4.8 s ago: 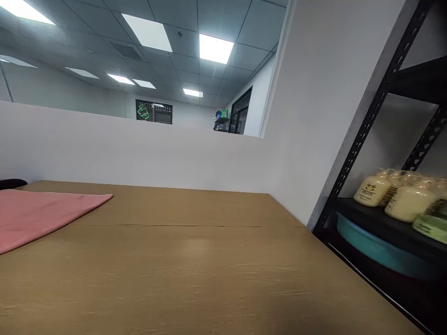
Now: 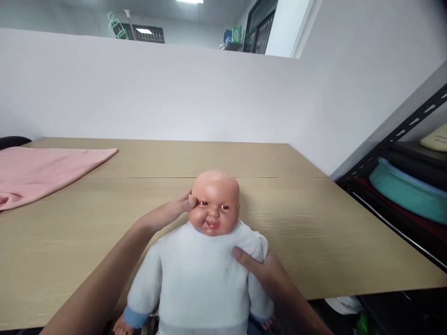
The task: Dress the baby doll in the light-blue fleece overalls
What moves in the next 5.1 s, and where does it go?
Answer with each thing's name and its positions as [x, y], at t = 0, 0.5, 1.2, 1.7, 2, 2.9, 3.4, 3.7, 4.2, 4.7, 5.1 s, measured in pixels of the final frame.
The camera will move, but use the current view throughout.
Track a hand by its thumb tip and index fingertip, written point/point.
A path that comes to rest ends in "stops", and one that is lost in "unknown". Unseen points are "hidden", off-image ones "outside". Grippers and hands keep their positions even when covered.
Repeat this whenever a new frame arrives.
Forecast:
baby doll in white outfit: [204, 293] [208, 232] [204, 190] [204, 190] [203, 191] [201, 187] stops
light-blue fleece overalls: hidden hidden hidden hidden hidden hidden [246, 326] [230, 311] [196, 281] [213, 266] [213, 269]
left hand: [196, 196]/[209, 189] [207, 167]/[215, 178] [205, 149]/[210, 157] [204, 149]/[212, 159] [201, 152]/[204, 161] outside [222, 278]/[245, 254] unknown

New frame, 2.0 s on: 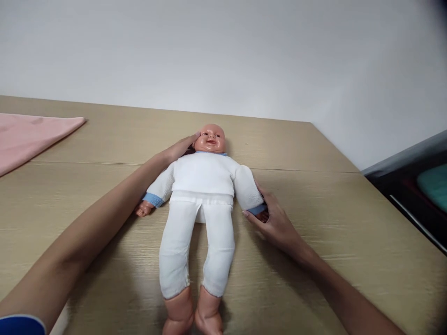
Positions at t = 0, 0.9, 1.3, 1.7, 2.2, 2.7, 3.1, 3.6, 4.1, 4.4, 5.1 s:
baby doll in white outfit: [203, 188] [200, 201] stops

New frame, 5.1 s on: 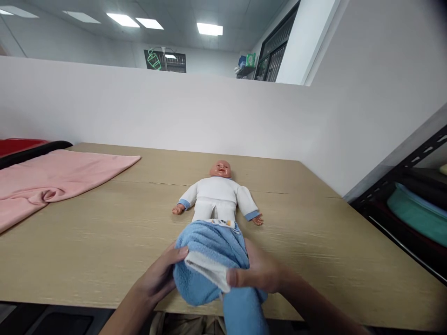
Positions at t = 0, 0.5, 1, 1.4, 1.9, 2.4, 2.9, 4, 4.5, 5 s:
light-blue fleece overalls: [215, 261] [205, 272] [201, 272] [210, 260] [212, 242] [219, 254] [223, 256] [225, 244] [226, 239] [230, 249]
left hand: [190, 251]/[202, 260] [197, 269]/[196, 256] [185, 272]/[191, 252] [190, 258]/[196, 244] [194, 251]/[197, 234] [188, 227]/[184, 227] [217, 249]/[223, 227] [221, 237]/[225, 237] [230, 232]/[236, 233] [231, 250]/[231, 241]
right hand: [220, 281]/[206, 241] [212, 270]/[208, 265] [210, 282]/[202, 262] [216, 265]/[208, 257] [212, 250]/[206, 226] [238, 238]/[238, 240] [233, 258]/[235, 251] [246, 251]/[236, 253] [243, 242]/[240, 233] [246, 252]/[237, 240]

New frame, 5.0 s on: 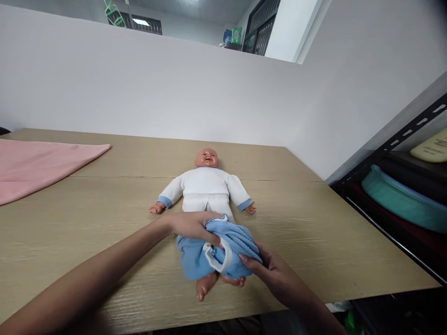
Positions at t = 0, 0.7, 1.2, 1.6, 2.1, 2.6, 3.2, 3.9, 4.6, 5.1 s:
light-blue fleece overalls: [222, 249] [227, 258] [226, 268] [229, 269] [225, 265] [220, 252] [215, 241] [217, 221] [214, 210] [214, 208]
left hand: [224, 252]/[223, 239] [224, 259]/[223, 244] [223, 262]/[225, 238] [229, 269]/[228, 245] [230, 264]/[232, 247] unknown
right hand: [240, 253]/[229, 238] [248, 262]/[245, 248] [244, 283]/[241, 268] [250, 287]/[250, 268] [235, 273]/[241, 255] [247, 247]/[241, 238] [235, 210]/[236, 213] [231, 201]/[229, 204] [230, 185]/[229, 189] unknown

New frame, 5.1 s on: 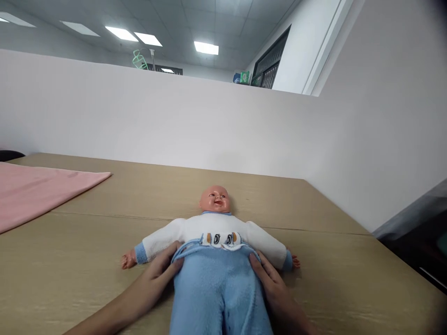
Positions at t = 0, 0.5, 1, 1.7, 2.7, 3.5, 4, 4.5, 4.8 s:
baby doll in white outfit: [217, 244] [217, 244] [217, 244] [215, 251] [208, 252] [208, 254] [212, 259] stops
light-blue fleece overalls: [218, 281] [216, 285] [213, 287] [207, 285] [208, 290] [207, 283] [214, 285] [212, 287] [209, 291]
left hand: [184, 258]/[190, 246] [188, 255]/[197, 246] [184, 236]/[188, 241] [174, 245]/[178, 245] [168, 228]/[170, 229] unknown

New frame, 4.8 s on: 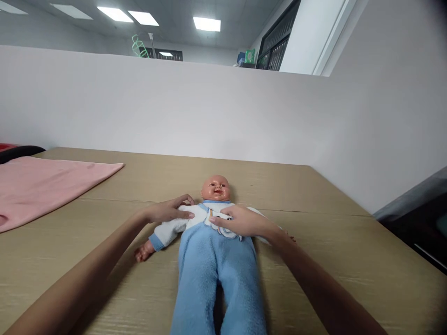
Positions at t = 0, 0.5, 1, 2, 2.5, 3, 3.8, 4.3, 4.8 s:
left hand: [194, 218]/[196, 207] [209, 203]/[212, 200] [257, 228]/[255, 227] [251, 213]/[250, 213] [242, 205]/[242, 205] [231, 204]/[238, 198] [221, 200]/[226, 198] [204, 194]/[202, 193] [190, 198]/[187, 198]
right hand: [212, 218]/[223, 227] [275, 243]/[275, 220] [280, 229]/[282, 214] [257, 217]/[257, 224] unknown

